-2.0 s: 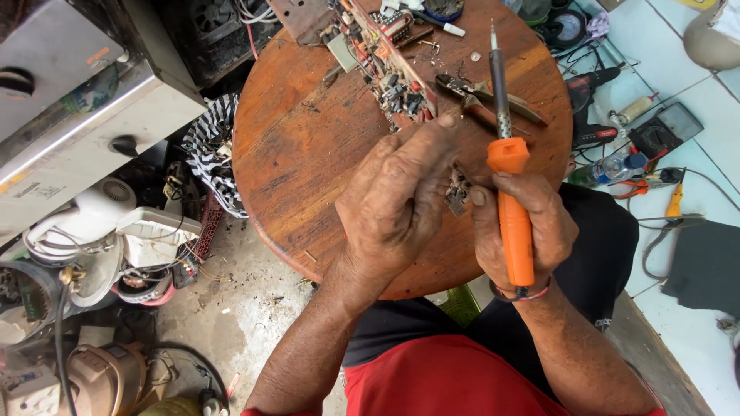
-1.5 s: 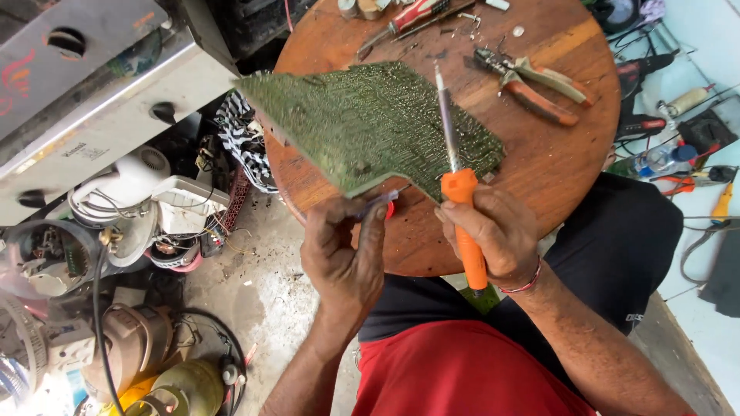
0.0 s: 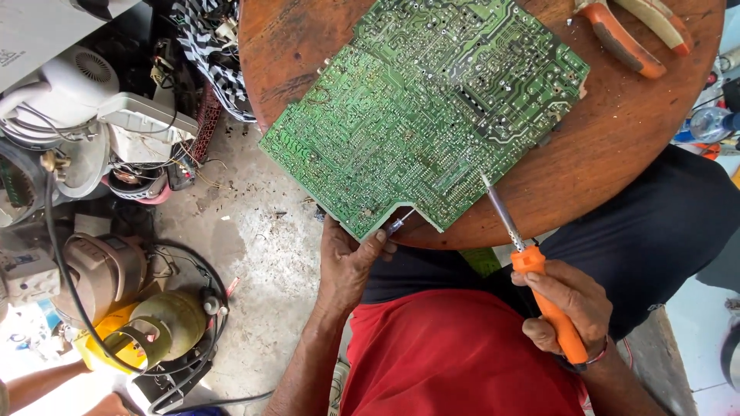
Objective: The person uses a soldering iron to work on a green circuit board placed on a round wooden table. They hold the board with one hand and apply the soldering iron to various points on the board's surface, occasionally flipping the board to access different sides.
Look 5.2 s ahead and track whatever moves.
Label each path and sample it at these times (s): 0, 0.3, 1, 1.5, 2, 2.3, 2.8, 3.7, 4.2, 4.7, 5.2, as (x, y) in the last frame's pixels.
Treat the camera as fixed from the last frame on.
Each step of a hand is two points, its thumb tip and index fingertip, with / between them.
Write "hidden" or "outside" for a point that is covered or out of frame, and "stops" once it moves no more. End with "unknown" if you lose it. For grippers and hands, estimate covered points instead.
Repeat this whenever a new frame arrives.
orange-handled soldering iron: (530, 263) (521, 267) (510, 270) (502, 265) (499, 262) (493, 263) (498, 267) (520, 251) (528, 248) (525, 247) (535, 236)
left hand: (383, 231)/(357, 205) (378, 234)/(346, 195) (375, 236)/(352, 196) stops
right hand: (530, 314)/(532, 277) (523, 320)/(522, 280) (505, 324)/(514, 281) (501, 299)/(514, 271) (494, 297)/(508, 270) (489, 294)/(494, 274) (499, 290)/(495, 281) (529, 275)/(533, 249) (545, 265)/(541, 244) (543, 263)/(537, 242) (566, 241)/(549, 236)

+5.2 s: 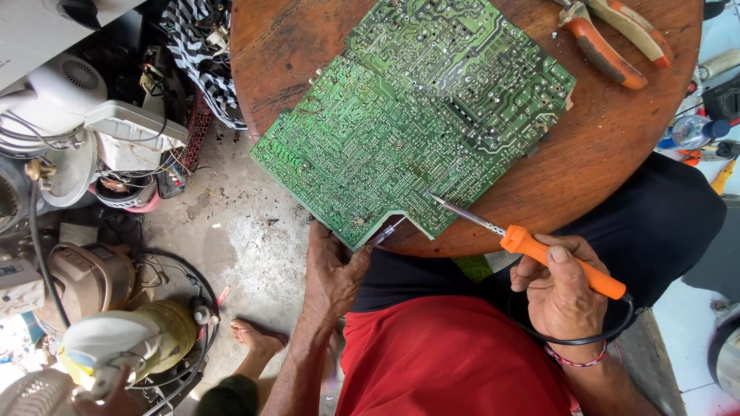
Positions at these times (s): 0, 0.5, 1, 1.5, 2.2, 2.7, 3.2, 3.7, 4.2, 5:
orange-handled soldering iron: (524, 244) (524, 245) (521, 245) (518, 240) (500, 285) (492, 281) stops
right hand: (554, 249)/(538, 244) (556, 253)/(541, 245) (552, 254)/(539, 244) (559, 248)/(538, 241) (501, 309)/(513, 293) (490, 305)/(496, 293) (495, 308)/(507, 291) stops

